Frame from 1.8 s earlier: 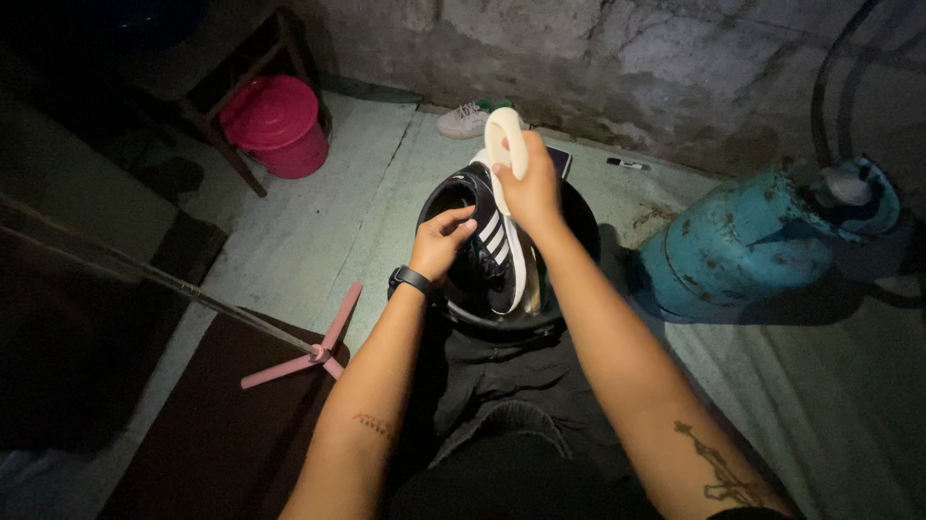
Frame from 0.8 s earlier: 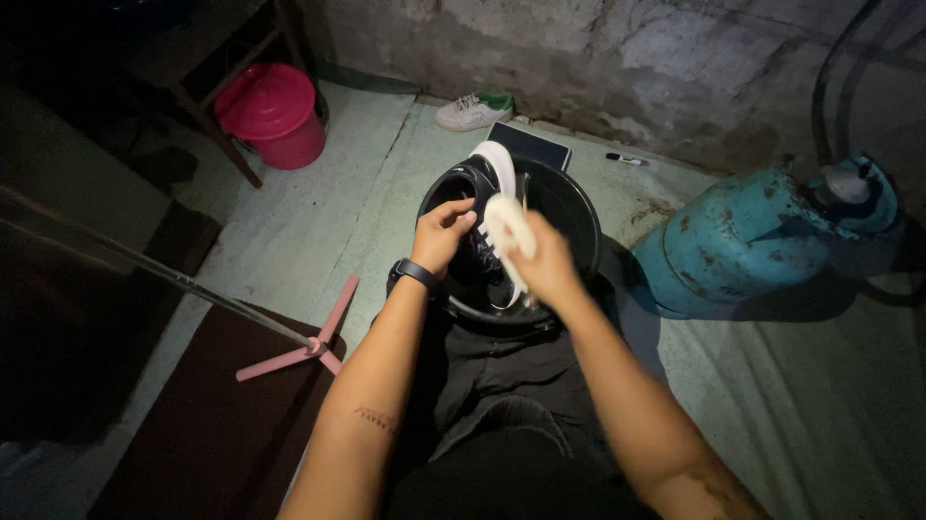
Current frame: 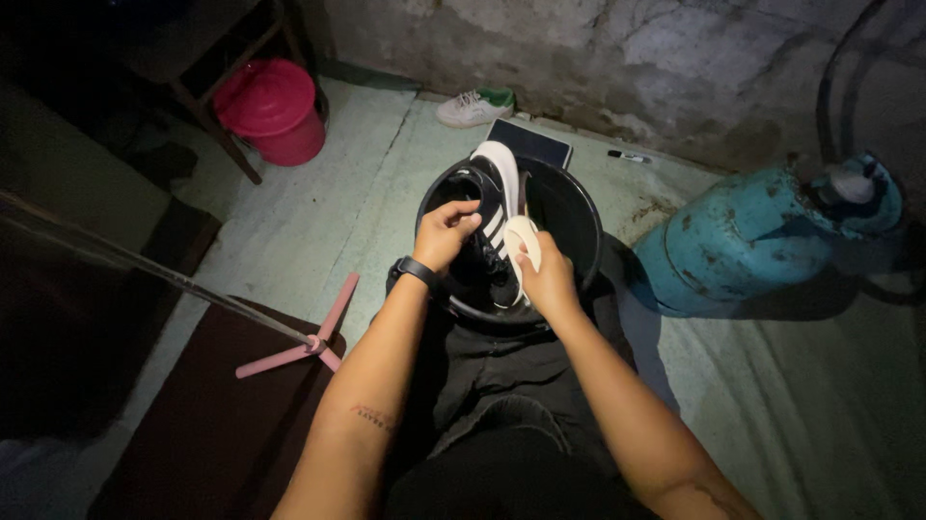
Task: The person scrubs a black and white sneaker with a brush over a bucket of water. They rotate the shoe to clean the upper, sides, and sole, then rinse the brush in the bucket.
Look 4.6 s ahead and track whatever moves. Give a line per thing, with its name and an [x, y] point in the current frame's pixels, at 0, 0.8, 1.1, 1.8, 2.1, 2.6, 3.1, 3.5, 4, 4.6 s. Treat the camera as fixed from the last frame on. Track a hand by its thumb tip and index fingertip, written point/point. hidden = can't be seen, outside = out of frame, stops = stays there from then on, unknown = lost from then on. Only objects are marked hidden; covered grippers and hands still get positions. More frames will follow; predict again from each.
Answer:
white scrub brush with loop handle: [521, 248] [514, 154] [497, 202] [523, 194] [503, 150] [491, 262] [525, 163] [500, 209] [518, 236] [523, 131]
right hand: [517, 251]/[527, 239] [511, 166]/[525, 144] [499, 209]/[507, 185] [520, 205]/[528, 185] [497, 159]/[510, 137] [496, 279]/[495, 253] [522, 171]/[532, 148] [502, 224]/[508, 194] [517, 244]/[524, 229] [508, 155]/[530, 134]

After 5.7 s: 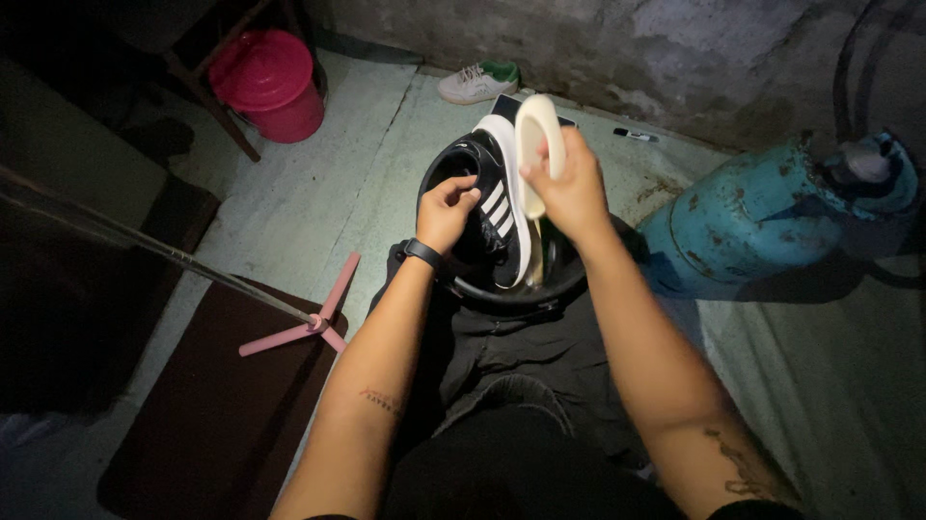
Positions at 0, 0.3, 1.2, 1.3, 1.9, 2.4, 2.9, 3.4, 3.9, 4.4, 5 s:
black sneaker with white stripes: [495, 207] [495, 208] [493, 207] [495, 207] [490, 209] [499, 196] [508, 194] [540, 182] [497, 178] [499, 184] [492, 176]
white scrub brush with loop handle: [538, 147] [507, 116] [519, 190] [524, 141] [504, 182] [564, 211] [607, 206] [607, 186] [539, 218] [514, 251] [490, 282]
left hand: [477, 193]/[476, 181] [477, 192]/[476, 180] [477, 193]/[476, 182] [477, 193]/[476, 181] [475, 196]/[474, 183] [500, 211]/[492, 202] [462, 176]/[474, 179] [460, 164]/[486, 198] [464, 170]/[478, 169] [474, 190]/[477, 184] [465, 183]/[472, 179]
right hand: [523, 171]/[542, 152] [498, 138]/[517, 118] [514, 206]/[527, 192] [512, 164]/[532, 148] [502, 204]/[515, 182] [552, 219]/[567, 212] [609, 215]/[618, 207] [545, 205]/[561, 185] [523, 233]/[522, 231] [501, 293]/[504, 292] [503, 297]/[496, 289]

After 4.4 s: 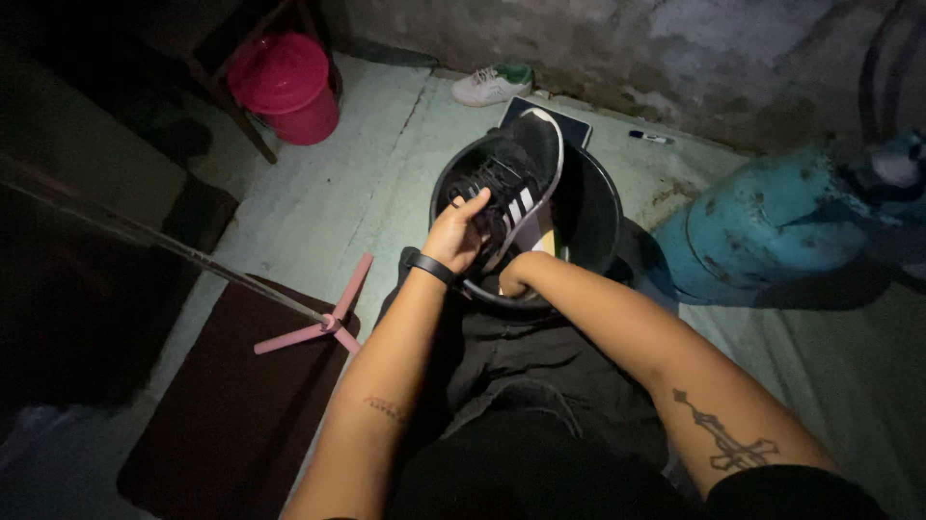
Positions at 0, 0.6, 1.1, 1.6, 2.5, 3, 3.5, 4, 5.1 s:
black sneaker with white stripes: [509, 188] [503, 180] [492, 181] [494, 177] [510, 181] [497, 187] [504, 184] [500, 175] [497, 185]
white scrub brush with loop handle: [524, 255] [501, 285] [538, 139] [525, 234] [506, 231] [578, 112] [511, 234] [472, 215] [565, 216]
left hand: [484, 194]/[488, 188] [475, 187]/[483, 182] [464, 187]/[478, 184] [455, 181]/[475, 174] [468, 189]/[491, 185] [459, 184]/[488, 179] [460, 185]/[485, 182] [461, 190]/[482, 191] [484, 190]/[489, 178]
right hand: [511, 296]/[515, 295] [513, 300]/[506, 292] [532, 155]/[545, 119] [521, 243]/[534, 211] [502, 251]/[511, 219] [564, 127]/[593, 99] [503, 249]/[514, 239] [489, 246]/[482, 213] [556, 223]/[568, 217]

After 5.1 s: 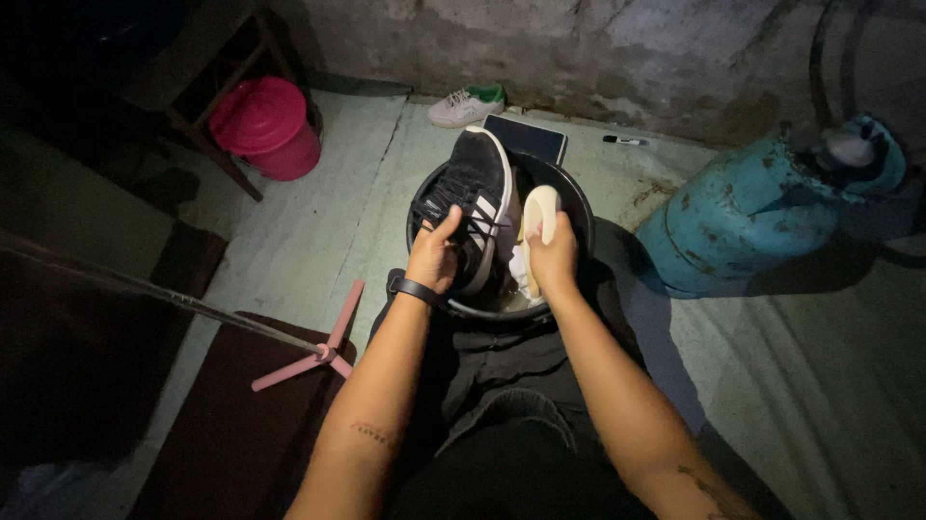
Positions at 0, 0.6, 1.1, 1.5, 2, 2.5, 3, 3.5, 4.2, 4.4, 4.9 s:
white scrub brush with loop handle: [540, 225] [446, 242] [537, 231] [433, 231] [500, 226] [509, 204] [469, 224] [529, 232] [481, 159] [499, 166] [498, 220]
left hand: [456, 208]/[461, 196] [438, 211]/[453, 214] [441, 210]/[451, 200] [437, 215]/[450, 215] [434, 195]/[451, 203] [458, 212]/[455, 196] [455, 220]/[458, 207] [449, 212]/[456, 204] [412, 194]/[463, 197] [443, 201]/[458, 203] [437, 208]/[450, 207]
right hand: [532, 233]/[543, 226] [470, 259]/[454, 236] [523, 236]/[534, 227] [461, 257]/[441, 230] [507, 246]/[510, 231] [498, 222]/[504, 209] [471, 244]/[479, 227] [502, 257]/[514, 234] [464, 189]/[472, 183] [483, 191]/[499, 182] [495, 237]/[501, 218]

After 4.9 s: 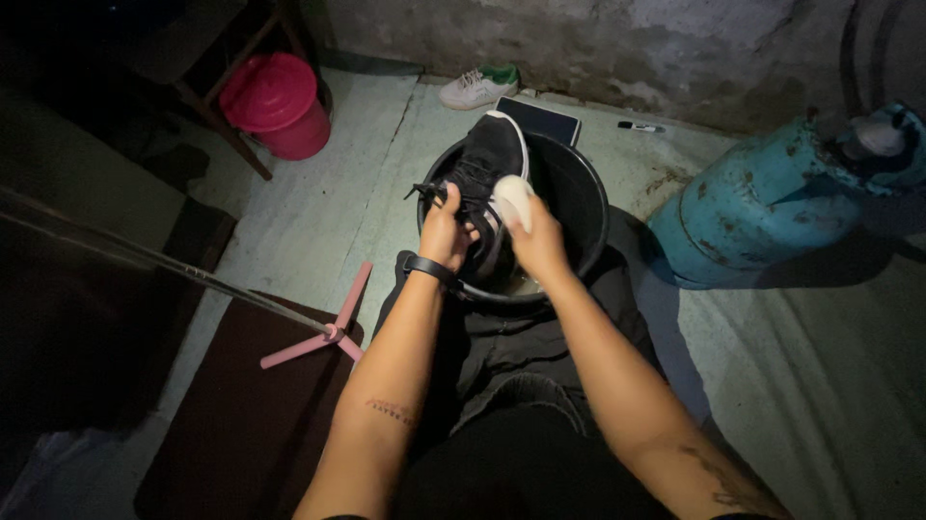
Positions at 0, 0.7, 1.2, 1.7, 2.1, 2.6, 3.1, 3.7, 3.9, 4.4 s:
white scrub brush with loop handle: [512, 204] [562, 117] [500, 237] [551, 135] [478, 204] [528, 206] [536, 70] [514, 252] [523, 266] [523, 272]
left hand: [451, 190]/[464, 189] [472, 197]/[470, 178] [468, 197]/[473, 178] [467, 198]/[475, 185] [467, 206]/[477, 199] [454, 192]/[471, 182] [461, 194]/[471, 186] [449, 190]/[464, 178] stops
right hand: [508, 221]/[515, 202] [552, 130]/[575, 113] [498, 256]/[506, 234] [537, 144]/[559, 127] [473, 205]/[484, 188] [521, 213]/[534, 202] [524, 78]/[547, 47] [530, 271]/[517, 248] [544, 280]/[529, 276] [514, 308]/[511, 300]

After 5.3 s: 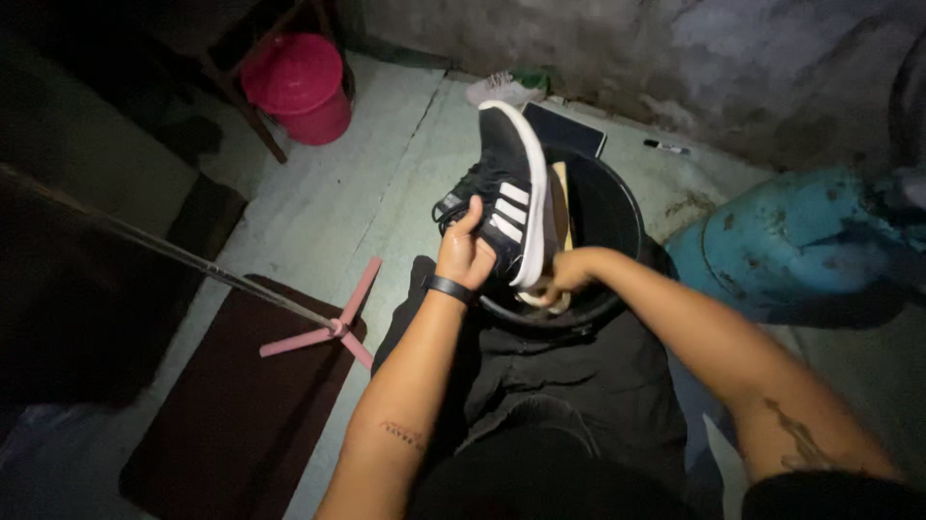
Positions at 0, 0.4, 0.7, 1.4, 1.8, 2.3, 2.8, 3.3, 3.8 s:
black sneaker with white stripes: [502, 198] [498, 195] [503, 187] [504, 189] [527, 208] [519, 196] [512, 193] [510, 193] [515, 203]
white scrub brush with loop handle: [538, 296] [559, 278] [582, 184] [551, 251] [597, 133] [540, 237] [550, 233] [499, 245] [559, 233]
left hand: [475, 198]/[494, 186] [474, 200]/[495, 190] [483, 199]/[503, 189] [486, 199]/[509, 195] [505, 210]/[520, 208] [505, 210]/[520, 210] [513, 221]/[514, 213] [499, 223]/[510, 222] [507, 210]/[518, 205]
right hand: [549, 304]/[565, 293] [556, 260]/[550, 273] [568, 198]/[578, 179] [544, 262]/[563, 240] [584, 152]/[613, 137] [533, 254]/[547, 241] [542, 249]/[560, 231] [523, 263]/[506, 241] [558, 252]/[566, 234]

